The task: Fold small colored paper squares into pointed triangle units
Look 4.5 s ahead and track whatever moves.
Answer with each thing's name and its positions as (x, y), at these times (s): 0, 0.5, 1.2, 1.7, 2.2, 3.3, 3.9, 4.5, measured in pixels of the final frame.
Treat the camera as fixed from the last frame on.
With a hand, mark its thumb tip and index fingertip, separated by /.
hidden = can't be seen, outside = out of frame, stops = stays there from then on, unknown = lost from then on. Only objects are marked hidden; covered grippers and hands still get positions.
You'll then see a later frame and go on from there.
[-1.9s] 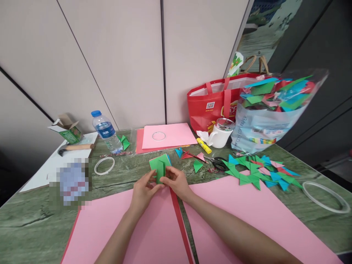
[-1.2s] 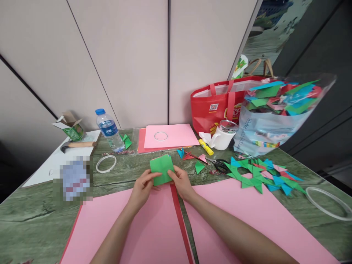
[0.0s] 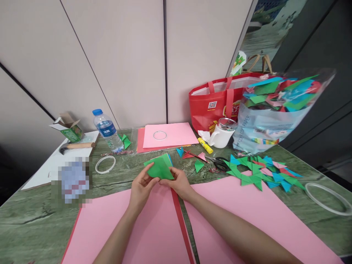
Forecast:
left hand: (159, 178)/(153, 164) (158, 175)/(144, 158) (158, 175)/(142, 160) (158, 176)/(141, 160) (158, 177)/(140, 162) (157, 177)/(154, 165) (158, 178)/(157, 170) (154, 175)/(146, 164)

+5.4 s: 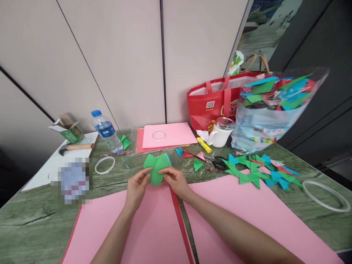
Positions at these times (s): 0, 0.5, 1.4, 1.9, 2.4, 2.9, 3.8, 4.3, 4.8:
left hand: (153, 174)/(153, 169) (154, 176)/(154, 167) (161, 180)/(158, 169) (159, 178)/(159, 170) (162, 180)/(159, 169) (161, 180)/(160, 173) (155, 180)/(155, 173) (154, 175)/(153, 165) (150, 175)/(151, 167)
right hand: (164, 175)/(158, 174) (158, 183)/(159, 178) (161, 176)/(170, 173) (162, 174)/(168, 172) (162, 174)/(168, 173) (162, 175)/(165, 174) (164, 172)/(162, 170) (166, 172)/(163, 170) (160, 183)/(155, 178)

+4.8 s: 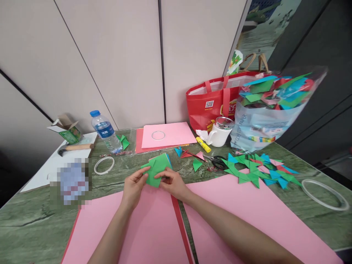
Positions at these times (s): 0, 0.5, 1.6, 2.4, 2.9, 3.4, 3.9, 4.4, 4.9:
left hand: (149, 175)/(150, 168) (155, 178)/(156, 169) (159, 181)/(156, 168) (160, 181)/(157, 169) (157, 180)/(155, 168) (152, 183)/(154, 172) (154, 177)/(152, 164) (151, 176)/(150, 168) (153, 180)/(152, 168)
right hand: (159, 183)/(154, 178) (159, 180)/(168, 174) (159, 177)/(167, 175) (159, 176)/(166, 175) (161, 178)/(167, 167) (163, 176)/(160, 173) (163, 176)/(160, 174) (159, 183)/(155, 177) (156, 185)/(159, 181)

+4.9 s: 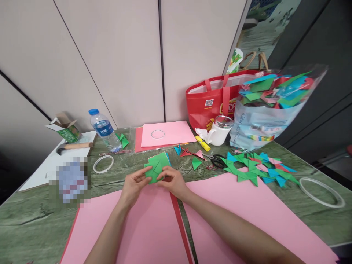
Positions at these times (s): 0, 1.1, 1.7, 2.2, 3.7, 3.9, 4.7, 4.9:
left hand: (153, 179)/(152, 167) (158, 179)/(154, 167) (158, 178)/(154, 167) (159, 181)/(154, 166) (154, 177)/(149, 163) (157, 178)/(146, 159) (156, 178)/(158, 174) (158, 180)/(159, 176)
right hand: (156, 184)/(159, 180) (160, 175)/(163, 174) (159, 176)/(163, 174) (160, 176)/(164, 173) (162, 176)/(157, 169) (162, 173)/(162, 170) (160, 178)/(158, 175) (161, 178)/(159, 178)

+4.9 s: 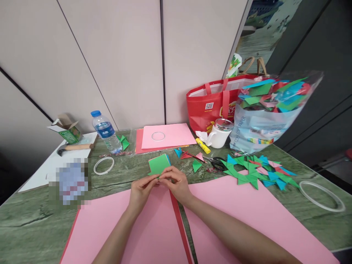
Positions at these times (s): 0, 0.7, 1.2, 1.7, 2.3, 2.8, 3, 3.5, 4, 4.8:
green origami paper: (158, 177) (156, 169) (157, 170) (158, 169) (159, 170) (157, 173) (156, 174) (155, 174) (157, 176) (157, 178)
left hand: (158, 181)/(160, 177) (155, 179)/(157, 176) (156, 179)/(156, 175) (158, 179)/(156, 175) (157, 178)/(151, 177) (157, 179)/(153, 174) (157, 180)/(153, 175) (157, 179)/(155, 173) (157, 180)/(154, 173) (160, 180)/(159, 181)
right hand: (161, 179)/(160, 179) (160, 180)/(162, 171) (160, 178)/(161, 178) (160, 176)/(164, 176) (160, 177)/(167, 168) (158, 179)/(160, 177) (158, 180)/(161, 179) (161, 177)/(164, 171) (158, 182)/(159, 173) (160, 177)/(162, 168)

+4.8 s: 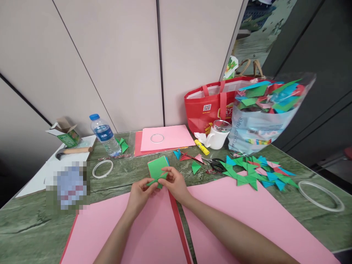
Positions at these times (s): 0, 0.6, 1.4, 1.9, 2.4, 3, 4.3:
green origami paper: (157, 180) (159, 188) (156, 181) (156, 178) stops
left hand: (159, 183)/(159, 183) (163, 189)/(160, 191) (157, 183)/(155, 186) (156, 182)/(155, 183) (155, 182)/(154, 178) (157, 183)/(157, 179) (157, 181)/(157, 177)
right hand: (159, 180)/(162, 171) (158, 180)/(158, 183) (158, 183)/(156, 177) (159, 182)/(155, 178) (158, 181)/(156, 179) (159, 181)/(160, 179) (162, 175)/(162, 180)

